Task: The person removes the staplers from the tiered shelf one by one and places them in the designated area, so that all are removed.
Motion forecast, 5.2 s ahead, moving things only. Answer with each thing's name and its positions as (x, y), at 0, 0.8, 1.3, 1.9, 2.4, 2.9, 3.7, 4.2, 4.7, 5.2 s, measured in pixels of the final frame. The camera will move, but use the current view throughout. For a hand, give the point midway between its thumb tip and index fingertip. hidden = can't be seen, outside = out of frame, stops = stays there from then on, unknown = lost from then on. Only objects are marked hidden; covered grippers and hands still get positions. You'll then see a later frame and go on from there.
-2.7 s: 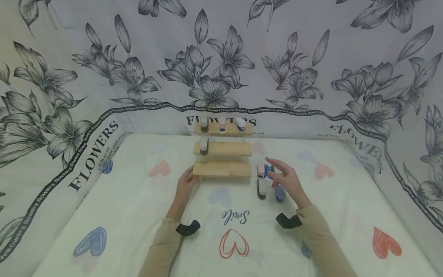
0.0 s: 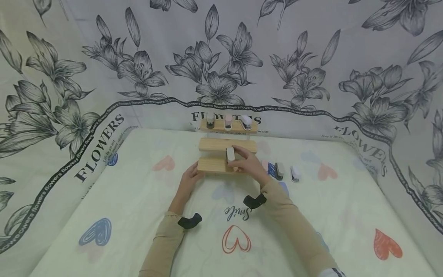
gray and black stapler: (230, 156) (279, 167) (299, 184) (302, 191) (301, 193) stops
right hand: (226, 154) (275, 167) (296, 183) (300, 191) (299, 192) (298, 192) (262, 129) (238, 119) (239, 119) (240, 122)

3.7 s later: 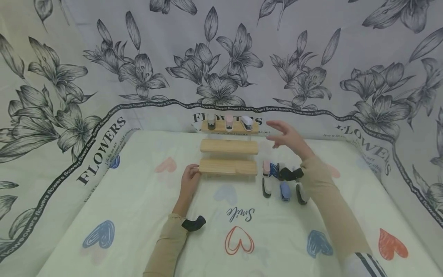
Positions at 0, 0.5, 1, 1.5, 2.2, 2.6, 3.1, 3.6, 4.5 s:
white stapler: (247, 122) (247, 121) (245, 123) (248, 126) (257, 137) (269, 157) (277, 179) (281, 200) (271, 206)
right hand: (263, 129) (239, 120) (239, 120) (241, 123) (253, 134) (264, 155) (272, 179) (276, 199) (267, 206)

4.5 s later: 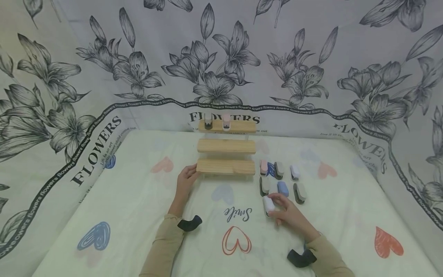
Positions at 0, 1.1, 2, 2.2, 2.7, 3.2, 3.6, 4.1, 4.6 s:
pink stapler: (226, 122) (226, 122) (226, 122) (226, 122) (226, 122) (226, 121) (229, 121) (244, 127) (266, 147)
right hand: (264, 206) (263, 207) (252, 125) (236, 112) (222, 113) (220, 118) (221, 117) (237, 124) (259, 146)

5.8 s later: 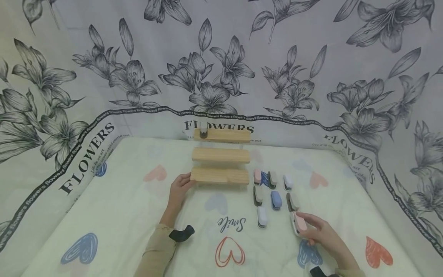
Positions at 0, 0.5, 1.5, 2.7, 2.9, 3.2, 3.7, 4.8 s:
gray and black stapler: (204, 130) (204, 130) (204, 130) (204, 130) (204, 129) (204, 130) (215, 134) (276, 204)
right hand: (296, 225) (294, 225) (267, 152) (195, 124) (196, 125) (196, 125) (206, 132) (270, 206)

